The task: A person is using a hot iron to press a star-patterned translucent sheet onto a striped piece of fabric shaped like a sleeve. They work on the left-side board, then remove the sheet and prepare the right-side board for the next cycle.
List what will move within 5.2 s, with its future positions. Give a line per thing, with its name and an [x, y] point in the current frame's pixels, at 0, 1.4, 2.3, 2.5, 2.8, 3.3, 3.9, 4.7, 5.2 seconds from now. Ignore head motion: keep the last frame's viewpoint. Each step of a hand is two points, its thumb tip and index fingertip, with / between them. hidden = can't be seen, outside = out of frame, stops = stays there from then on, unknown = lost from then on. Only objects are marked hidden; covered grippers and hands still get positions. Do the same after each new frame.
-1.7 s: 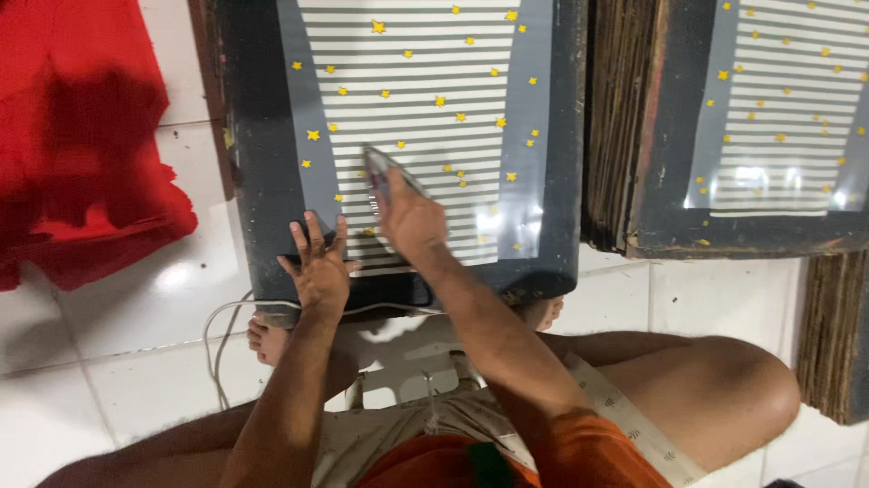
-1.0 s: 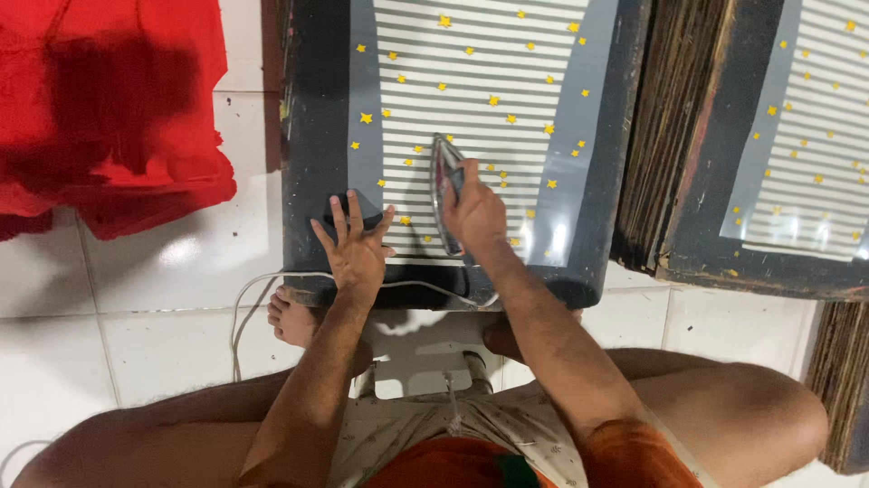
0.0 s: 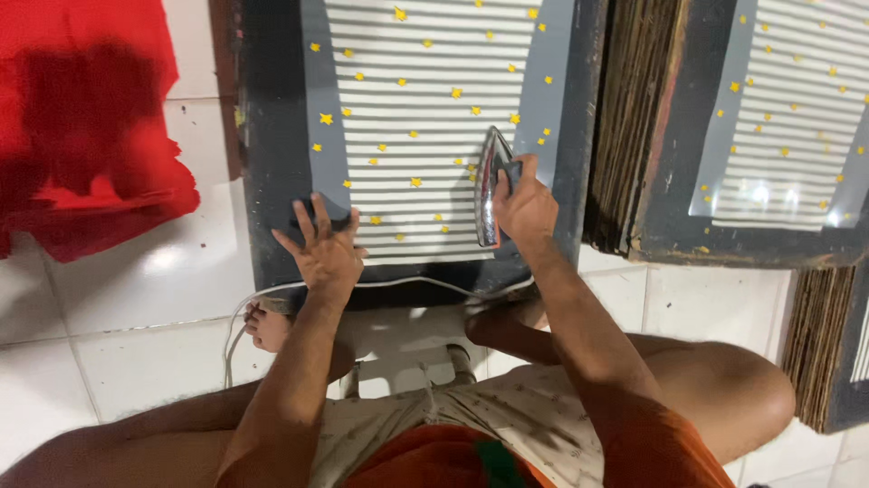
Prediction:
chrome electric clothes iron: [496, 187] [505, 149] [470, 121] [433, 100] [369, 83] [340, 73] [353, 43] [408, 53] [509, 57]
left hand: [365, 255]/[357, 223] [397, 255]/[372, 201] [391, 208]/[369, 197] [376, 177]/[354, 152] [362, 178]/[345, 145] [349, 177]/[337, 144] [349, 182]/[335, 147] [355, 180]/[342, 149] [356, 179]/[341, 150]
right hand: [501, 184]/[513, 174] [505, 145]/[519, 139] [470, 113]/[484, 104] [431, 92]/[444, 82] [364, 74]/[376, 60] [331, 67]/[345, 52] [348, 21]/[364, 8] [404, 43]/[421, 29] [518, 39]/[533, 31]

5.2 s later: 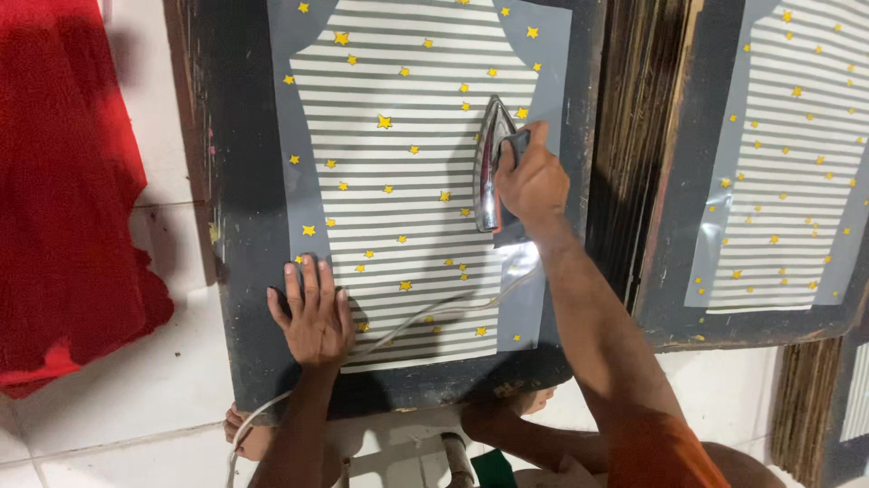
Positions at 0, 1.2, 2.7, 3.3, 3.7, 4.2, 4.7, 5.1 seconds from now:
chrome electric clothes iron: [498, 168] [508, 129] [473, 51] [390, 28] [382, 61] [353, 52] [390, 38] [394, 27]
left hand: [340, 299]/[324, 268] [400, 248]/[370, 207] [407, 251]/[368, 206] [399, 251]/[370, 208] [399, 249]/[368, 207] stops
right hand: [508, 153]/[523, 144] [510, 115]/[529, 105] [476, 10]/[498, 2] outside [374, 38]/[394, 20] [342, 22]/[368, 7] outside outside

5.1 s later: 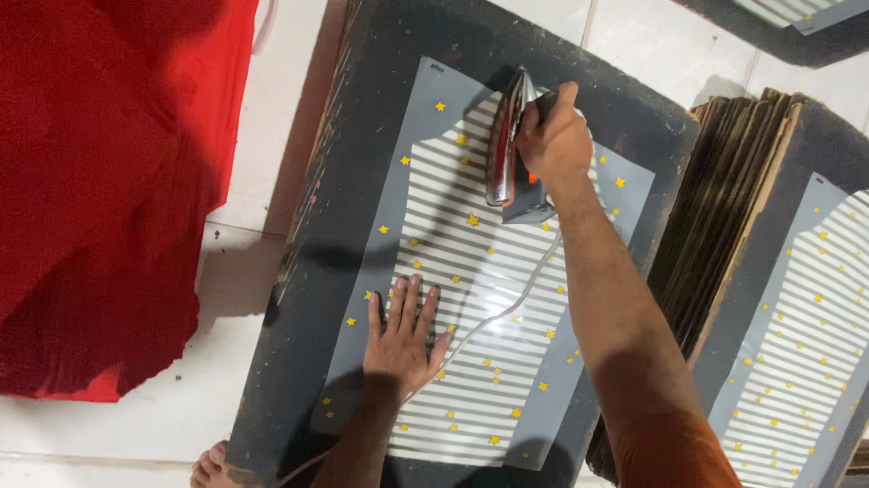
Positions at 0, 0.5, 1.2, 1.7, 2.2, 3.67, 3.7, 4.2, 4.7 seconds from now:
chrome electric clothes iron: [517, 148] [481, 164] [514, 166] [520, 151] [552, 175] [565, 251] [566, 246] [575, 255] [590, 253]
right hand: [533, 111]/[551, 112] [483, 142]/[503, 136] [525, 136]/[545, 129] [532, 120]/[552, 120] [562, 147]/[582, 148] [571, 235]/[585, 230] [577, 229]/[589, 225] [584, 238]/[596, 237] [597, 242]/[619, 240]

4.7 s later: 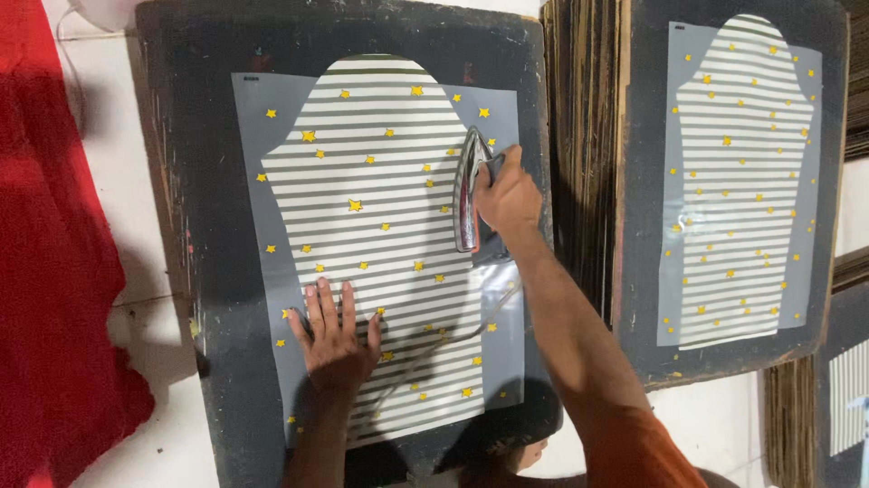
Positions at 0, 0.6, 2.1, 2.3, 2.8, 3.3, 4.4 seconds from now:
chrome electric clothes iron: [477, 192] [483, 193] [427, 267] [427, 267] [447, 365] [468, 379] [401, 394]
left hand: [375, 323]/[346, 289] [372, 324]/[345, 290] [348, 408]/[328, 373] [347, 409]/[327, 374] [351, 415]/[328, 381] [354, 411]/[351, 378] [388, 447]/[348, 387]
right hand: [477, 180]/[499, 169] [491, 175]/[517, 162] [421, 258]/[435, 242] [424, 260]/[438, 244] [444, 362]/[456, 344] [468, 373]/[483, 360] [400, 400]/[413, 376]

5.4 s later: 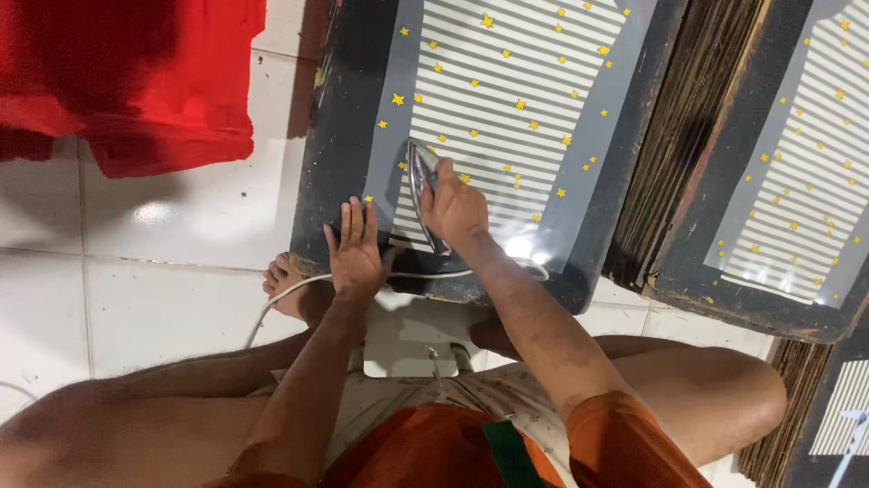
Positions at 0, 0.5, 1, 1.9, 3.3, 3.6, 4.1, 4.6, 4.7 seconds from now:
chrome electric clothes iron: [428, 197] [421, 204] [414, 207] [445, 193] [435, 160] [421, 123] [420, 114] [432, 101] [437, 77]
left hand: [399, 259]/[370, 207] [388, 245]/[351, 200] [389, 243]/[349, 198] [397, 238]/[366, 190] [405, 214]/[372, 179] [403, 191]/[392, 155] stops
right hand: [425, 194]/[439, 180] [419, 199]/[433, 188] [414, 202]/[430, 190] [443, 187]/[459, 177] [431, 152]/[450, 143] [419, 108]/[440, 96] [418, 111]/[434, 100] [428, 91]/[452, 81] [436, 64]/[457, 57]

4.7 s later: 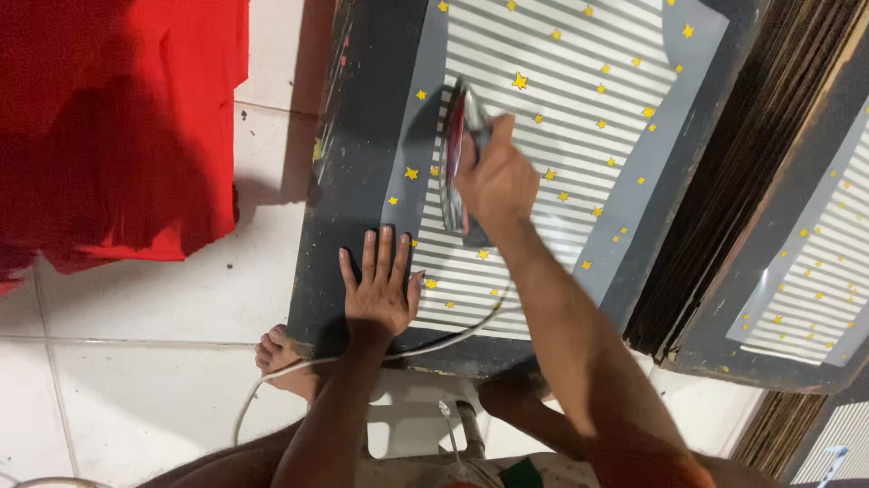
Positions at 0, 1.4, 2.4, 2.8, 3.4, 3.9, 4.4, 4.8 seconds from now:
chrome electric clothes iron: [464, 161] [441, 282] [429, 288] [519, 281] [520, 283] [571, 290] [546, 268] [469, 222]
left hand: [420, 282]/[408, 243] [391, 294]/[394, 264] [410, 301]/[408, 268] [414, 303]/[411, 272] [419, 295]/[416, 264] [419, 294]/[416, 263] [412, 292]/[411, 262] [410, 293]/[407, 261]
right hand: [465, 149]/[490, 137] [452, 307]/[472, 271] [442, 261]/[456, 244] [530, 261]/[539, 267] [507, 279]/[522, 268] [569, 281]/[579, 278] [549, 253]/[561, 251] [465, 205]/[479, 198]

